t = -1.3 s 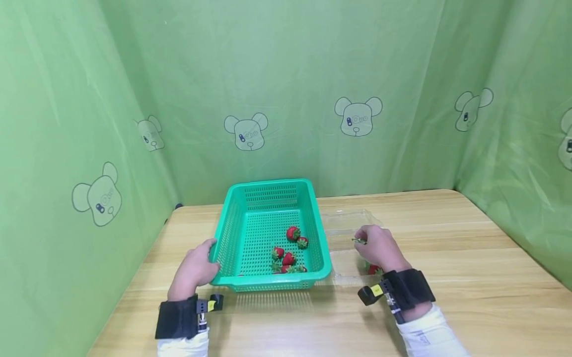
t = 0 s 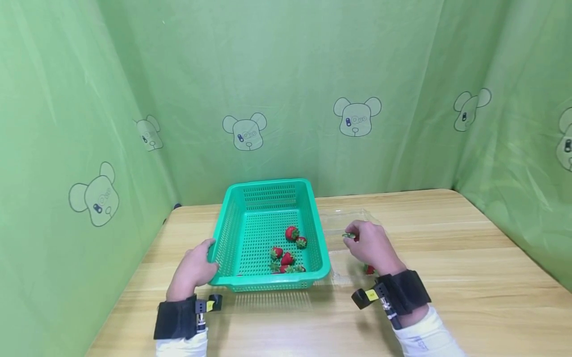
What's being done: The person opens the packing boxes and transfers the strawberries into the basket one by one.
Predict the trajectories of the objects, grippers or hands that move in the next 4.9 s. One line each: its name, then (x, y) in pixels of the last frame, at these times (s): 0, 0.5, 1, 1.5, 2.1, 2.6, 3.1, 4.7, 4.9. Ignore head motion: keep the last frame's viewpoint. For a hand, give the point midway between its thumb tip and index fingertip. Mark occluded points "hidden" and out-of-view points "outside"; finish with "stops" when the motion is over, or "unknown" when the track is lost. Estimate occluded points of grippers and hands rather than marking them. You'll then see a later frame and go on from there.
red strawberry with green leaves: (353, 237) (348, 237) (343, 238) (335, 239) (326, 241) (323, 242) (303, 269) stops
red strawberry with green leaves: hidden hidden hidden hidden (383, 268) (383, 268) (383, 268) (368, 269) (366, 268)
right hand: (358, 234) (352, 236) (345, 237) (338, 239) (329, 241) (326, 243) (331, 238) (380, 267) (379, 266)

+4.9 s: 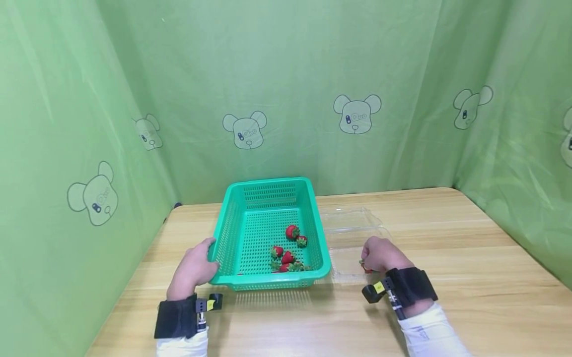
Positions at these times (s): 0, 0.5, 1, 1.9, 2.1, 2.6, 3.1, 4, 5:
red strawberry with green leaves: (367, 267) (364, 260) (362, 251) (360, 248) (358, 246) (356, 243) (351, 241) (339, 239) (316, 248)
right hand: (380, 265) (376, 259) (374, 254) (371, 248) (369, 247) (364, 244) (359, 241) (347, 240) (330, 241)

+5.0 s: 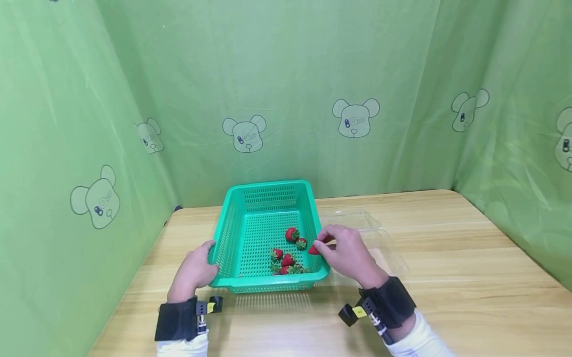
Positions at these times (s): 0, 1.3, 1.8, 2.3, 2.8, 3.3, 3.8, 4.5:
red strawberry with green leaves: (316, 250) (300, 257) stops
red strawberry with green leaves: (366, 268) (366, 268) (365, 266) (364, 264) (359, 243) (356, 239) (351, 235) (337, 236)
right hand: (329, 243) (376, 245) (378, 257) (375, 256) (366, 242) (361, 236) (355, 234) (340, 232)

